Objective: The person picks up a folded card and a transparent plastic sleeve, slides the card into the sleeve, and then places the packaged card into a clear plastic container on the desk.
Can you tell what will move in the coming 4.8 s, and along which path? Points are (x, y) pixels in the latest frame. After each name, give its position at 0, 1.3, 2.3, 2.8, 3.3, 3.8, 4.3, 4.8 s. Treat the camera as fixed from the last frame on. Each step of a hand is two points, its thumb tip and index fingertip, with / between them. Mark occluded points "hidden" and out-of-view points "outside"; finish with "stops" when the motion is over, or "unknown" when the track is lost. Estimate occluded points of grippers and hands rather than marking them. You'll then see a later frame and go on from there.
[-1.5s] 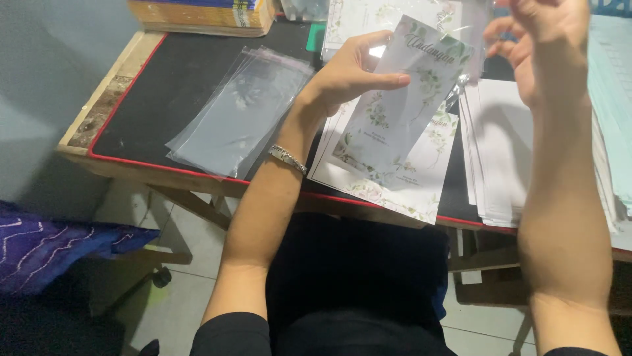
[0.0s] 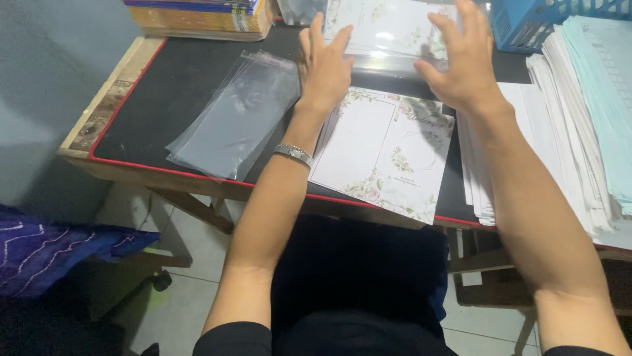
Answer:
floral folding invitation card: (385, 151) (385, 151) (394, 156) (399, 157) (395, 153) (397, 150) (398, 145) (398, 152)
left hand: (348, 62)/(350, 38) (353, 65)/(368, 37) (392, 102)/(397, 85) (399, 156)/(403, 95) (398, 145)/(396, 97) (395, 137)/(400, 96) (393, 139)/(408, 86) (393, 81)/(412, 66)
right hand: (420, 63)/(430, 20) (412, 81)/(421, 38) (395, 146)/(407, 100) (396, 164)/(407, 104) (398, 151)/(410, 92) (399, 146)/(410, 98) (403, 131)/(412, 92) (417, 98)/(424, 103)

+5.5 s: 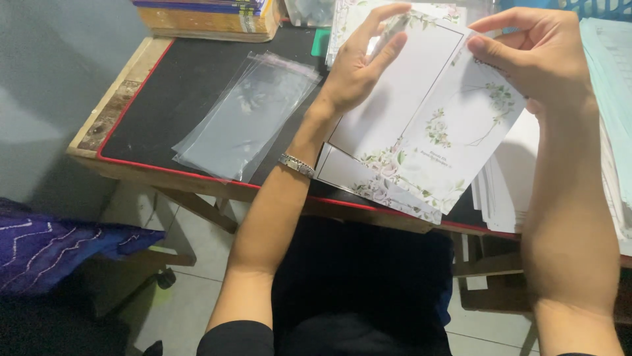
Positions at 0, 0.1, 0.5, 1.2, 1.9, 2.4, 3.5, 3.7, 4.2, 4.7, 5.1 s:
floral folding invitation card: (431, 102) (434, 96) (432, 95) (426, 75) (420, 77) (411, 83) (466, 104) (447, 115) (503, 93) (489, 99) (456, 115)
transparent plastic sleeve: (250, 118) (250, 118) (250, 118) (248, 116) (260, 117) (267, 130) (320, 197) (327, 221) (348, 209) (347, 215) (343, 220)
left hand: (403, 38)/(408, 14) (407, 42)/(410, 37) (424, 84)/(444, 75) (287, 121)/(271, 114) (252, 116)/(274, 102) (298, 133)/(287, 118) (306, 165)/(309, 121) (334, 159)/(344, 146) (358, 170)/(358, 132) (356, 173)/(360, 152) (350, 167)/(338, 110)
right hand: (468, 40)/(473, 31) (484, 26)/(490, 13) (475, 15)/(500, 17) (463, 36)/(467, 35) (455, 41)/(476, 50) (451, 47)/(459, 23) (495, 119)/(558, 76) (481, 117)/(501, 89) (538, 96)/(560, 94) (521, 102)/(551, 94) (489, 109)/(516, 89)

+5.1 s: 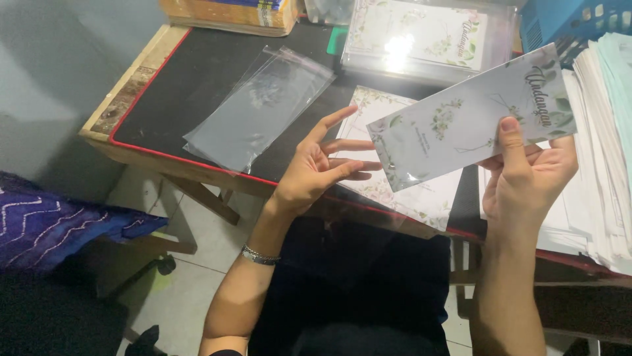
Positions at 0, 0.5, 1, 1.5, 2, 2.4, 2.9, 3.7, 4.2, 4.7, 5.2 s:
floral folding invitation card: (472, 121) (406, 156) (363, 208) (377, 203) (360, 229) (358, 230) (393, 190) (423, 31) (418, 30) (415, 30) (418, 24)
transparent plastic sleeve: (352, 218) (359, 217) (356, 220) (366, 219) (364, 225) (365, 222) (401, 184) (436, 33) (430, 33) (424, 33) (428, 27)
left hand: (362, 166)/(353, 108) (364, 174)/(366, 138) (370, 180)/(370, 153) (362, 221)/(367, 194) (364, 217)/(362, 186) (359, 219)/(361, 191) (345, 234)/(368, 178) (374, 26)/(373, 11) (360, 45)/(402, 21) (409, 68)/(399, 21) (404, 55)/(394, 16)
right hand: (506, 117)/(535, 99) (427, 150)/(441, 125) (412, 182)/(411, 171) (429, 157)/(432, 148) (407, 176)/(405, 167) (477, 135)/(484, 119) (473, 156)/(468, 97) (497, 41)/outside (439, 45)/(441, 31) (418, 62)/(434, 31) (425, 52)/(446, 32)

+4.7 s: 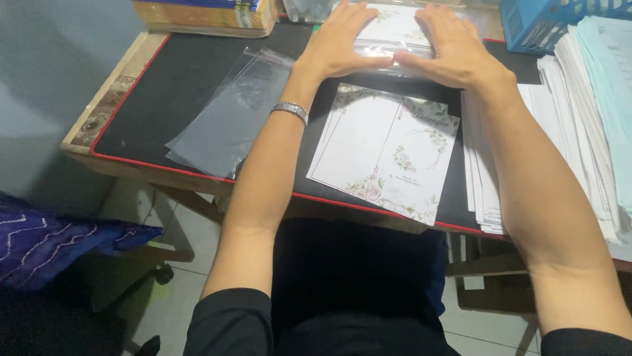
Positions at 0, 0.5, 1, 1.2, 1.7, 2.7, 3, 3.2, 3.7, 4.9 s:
left hand: (390, 63)/(378, 16) (384, 51)/(372, 12) (375, 29)/(374, 11) (377, 41)/(375, 18) (361, 14)/outside (360, 87)/(321, 3) (363, 77)/(330, 32) (366, 72)/(331, 42) (372, 68)/(324, 42) (367, 63)/(330, 45)
right hand: (397, 57)/(413, 25) (404, 46)/(425, 24) (411, 34)/(423, 22) (410, 34)/(422, 28) outside/(483, 11) (441, 87)/(502, 11) (433, 81)/(494, 14) (430, 77)/(489, 18) (442, 73)/(490, 29) (431, 67)/(467, 43)

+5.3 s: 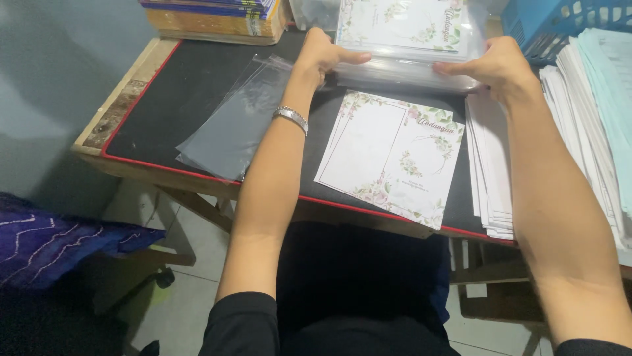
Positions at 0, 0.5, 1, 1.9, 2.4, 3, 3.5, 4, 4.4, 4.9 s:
floral folding invitation card: (403, 24) (405, 24) (406, 25) (409, 14) (402, 25) (397, 42) (400, 33) (405, 33) stops
transparent plastic sleeve: (413, 26) (415, 26) (415, 27) (418, 16) (411, 27) (406, 44) (410, 35) (414, 35) stops
stack of plastic-wrapped invitations: (411, 52) (413, 52) (414, 52) (419, 37) (415, 48) (413, 65) (407, 63) (410, 65) stops
left hand: (372, 58)/(326, 40) (375, 53)/(335, 38) (352, 82)/(347, 61) (363, 53)/(362, 34) (357, 68)/(353, 49) (357, 90)/(338, 50) (353, 62)/(346, 31) (369, 84)/(357, 20) (374, 81)/(361, 19) (374, 55)/(359, 9)
right hand: (433, 68)/(469, 62) (439, 70)/(469, 56) (435, 90)/(484, 41) (446, 70)/(467, 46) (455, 59)/(458, 53) (444, 69)/outside (430, 71)/(450, 34) (427, 80)/(442, 39) (430, 76)/(444, 40) (430, 71)/(447, 34)

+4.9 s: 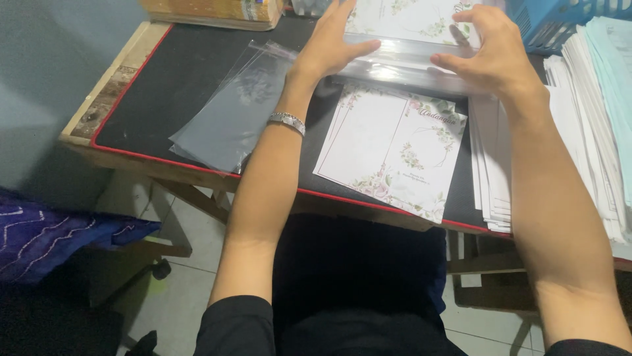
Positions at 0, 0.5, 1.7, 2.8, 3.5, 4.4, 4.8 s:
pile of unfolded floral cards: (391, 151) (391, 151) (400, 146) (400, 143) stops
left hand: (377, 42)/outside (366, 30)/outside (362, 166)/(352, 133) (371, 189)/(361, 147) (372, 190)/(354, 158) (372, 179)/(347, 139) (348, 136)/(331, 137)
right hand: (434, 60)/(453, 20) (480, 29)/outside (426, 215)/(420, 183) (428, 203)/(417, 182) (423, 207)/(418, 176) (408, 200)/(406, 176) (410, 206)/(411, 169)

